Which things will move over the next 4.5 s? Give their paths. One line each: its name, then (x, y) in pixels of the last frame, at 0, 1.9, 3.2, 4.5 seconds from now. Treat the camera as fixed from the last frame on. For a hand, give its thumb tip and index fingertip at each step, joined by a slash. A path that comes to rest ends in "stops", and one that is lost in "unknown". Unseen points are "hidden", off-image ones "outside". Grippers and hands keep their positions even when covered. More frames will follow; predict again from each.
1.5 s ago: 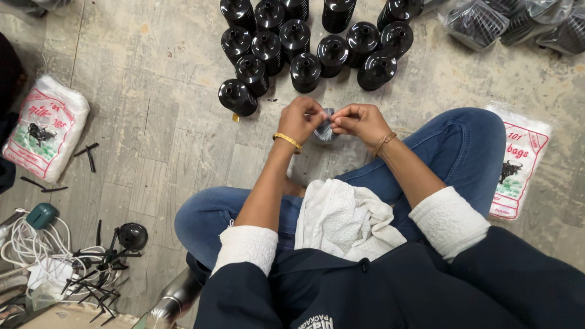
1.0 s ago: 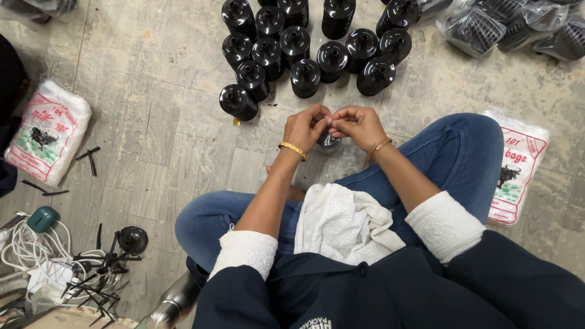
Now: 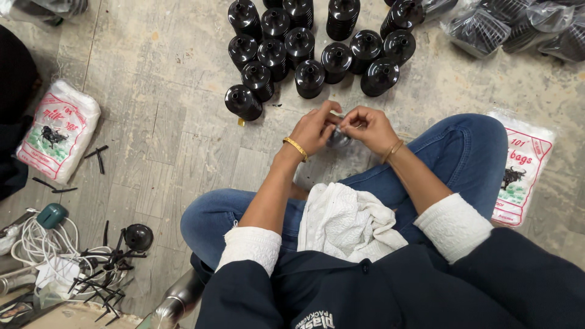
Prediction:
bagged stack of black lids: (337, 135) (494, 3) hidden hidden
left hand: (331, 128)/(338, 113) (309, 111)/(307, 106) (307, 112)/(302, 88) (336, 118)/(335, 113)
right hand: (344, 128)/(345, 125) (471, 27)/outside (516, 133)/(507, 127) (347, 121)/(344, 112)

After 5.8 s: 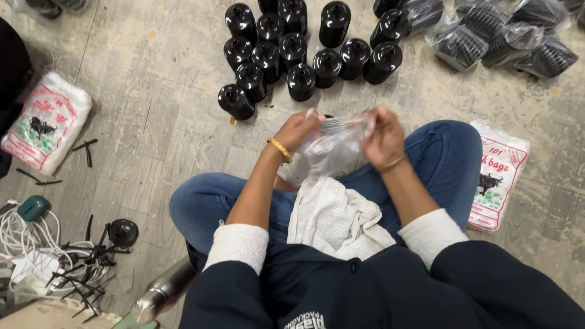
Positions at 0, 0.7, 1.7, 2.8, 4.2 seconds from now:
stack of black plastic lids: (325, 131) (325, 131) (334, 125) (386, 110) (347, 135)
clear plastic bag: (335, 144) (326, 147) (339, 131) (381, 114) (342, 122)
clear plastic bag: hidden hidden hidden (456, 111) (229, 131)
left hand: (320, 116)/(317, 127) (312, 121)/(308, 119) (316, 113)/(312, 111) (350, 115)/(341, 104) (266, 129)/(264, 125)
right hand: (377, 112)/(368, 120) (340, 119)/(338, 121) (348, 109)/(346, 105) (379, 92)/(378, 83) (352, 115)/(353, 114)

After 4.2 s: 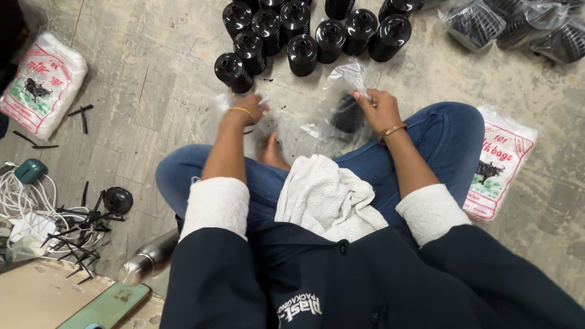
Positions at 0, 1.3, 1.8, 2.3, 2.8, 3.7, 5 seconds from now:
stack of black plastic lids: (347, 113) (348, 117) (346, 117) (341, 109) (329, 105) (316, 115) (326, 112)
clear plastic bag: (345, 102) (344, 110) (342, 110) (338, 107) (330, 105) (317, 115) (326, 113)
clear plastic bag: (229, 106) (284, 129) (289, 134) (274, 130) (355, 71) (286, 131) (269, 120)
left hand: (267, 106)/(265, 102) (259, 108)/(264, 101) (268, 127)/(266, 127) (255, 126)/(257, 126) (325, 98)/(321, 84) (266, 129)/(270, 128) (317, 107)/(322, 99)
right hand: (356, 95)/(357, 95) (356, 97)/(354, 96) (355, 99)/(353, 99) (351, 98)/(350, 93) (338, 127)/(333, 119) (334, 125)/(335, 120) (340, 120)/(335, 111)

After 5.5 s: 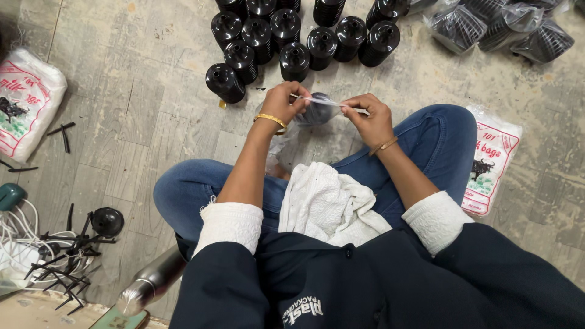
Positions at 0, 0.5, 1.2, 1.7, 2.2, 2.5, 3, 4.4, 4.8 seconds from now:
stack of black plastic lids: (316, 111) (326, 125) (326, 119) (331, 128) hidden hidden hidden (326, 123) (330, 131)
clear plastic bag: (317, 111) (324, 121) (327, 117) (331, 128) hidden hidden hidden (329, 119) (330, 127)
left hand: (306, 102)/(307, 97) (308, 103)/(306, 103) (322, 112)/(328, 110) (327, 120)/(340, 117) (329, 113)/(338, 105) (331, 116)/(347, 105) (337, 108)/(351, 90) (325, 114)/(323, 110) (331, 112)/(329, 108)
right hand: (344, 110)/(343, 102) (330, 117)/(333, 124) (339, 108)/(336, 103) (339, 111)/(333, 111) (338, 114)/(332, 115) (339, 110)/(333, 111) (334, 120)/(328, 119) (332, 121)/(332, 109) (335, 111)/(338, 103)

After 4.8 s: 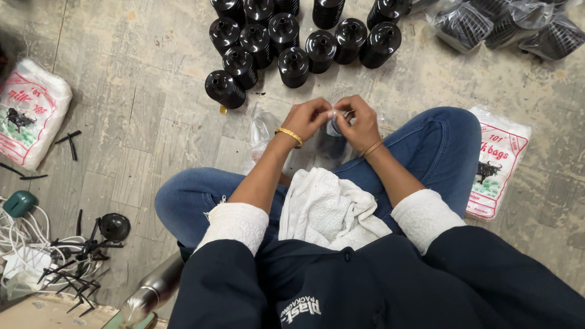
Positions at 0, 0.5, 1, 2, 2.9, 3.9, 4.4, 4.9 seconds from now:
stack of black plastic lids: (332, 135) (327, 130) (332, 133) (333, 135) (333, 138) (337, 132) (334, 124) (330, 117)
clear plastic bag: (332, 132) (329, 128) (333, 129) (333, 131) (334, 135) (337, 130) (334, 123) (330, 117)
left hand: (332, 117)/(330, 112) (326, 116)/(326, 109) (330, 114)/(330, 111) (328, 110)/(328, 110) (331, 120)/(332, 115) (330, 123)/(332, 116) (331, 112)/(328, 105) (327, 108)/(325, 100)
right hand: (336, 115)/(339, 107) (335, 117)/(340, 102) (337, 112)/(341, 104) (336, 111)/(340, 107) (343, 118)/(341, 116) (341, 117)/(343, 113) (338, 107)/(337, 105) (337, 100)/(336, 99)

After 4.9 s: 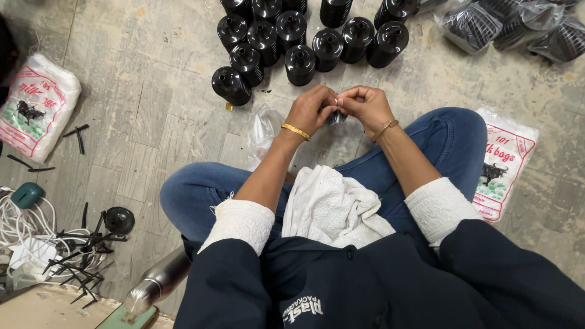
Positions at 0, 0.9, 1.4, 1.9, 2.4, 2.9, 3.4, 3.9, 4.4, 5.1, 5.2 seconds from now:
stack of black plastic lids: (335, 117) (335, 132) (334, 124) hidden hidden hidden hidden hidden hidden hidden hidden
stack of black plastic lids: (388, 44) (388, 44) (388, 44) (388, 44) (357, 83) stops
clear plastic bag: (335, 116) (335, 130) (333, 121) hidden hidden hidden hidden hidden hidden hidden hidden
clear plastic bag: (263, 133) (263, 133) (263, 133) (285, 136) (301, 122) (325, 111) (355, 90) (321, 127) (319, 144) (343, 152) (344, 151)
left hand: (333, 107)/(331, 100) (326, 112)/(328, 112) (321, 111)/(318, 106) (288, 119)/(284, 114) (306, 95)/(306, 92) (284, 126)/(283, 120) (284, 149)/(270, 157) (318, 95)/(322, 92) (322, 98)/(325, 98) (320, 93)/(321, 110) (321, 94)/(319, 112)
right hand: (342, 100)/(342, 98) (333, 117)/(332, 113) (331, 130)/(336, 113) unknown

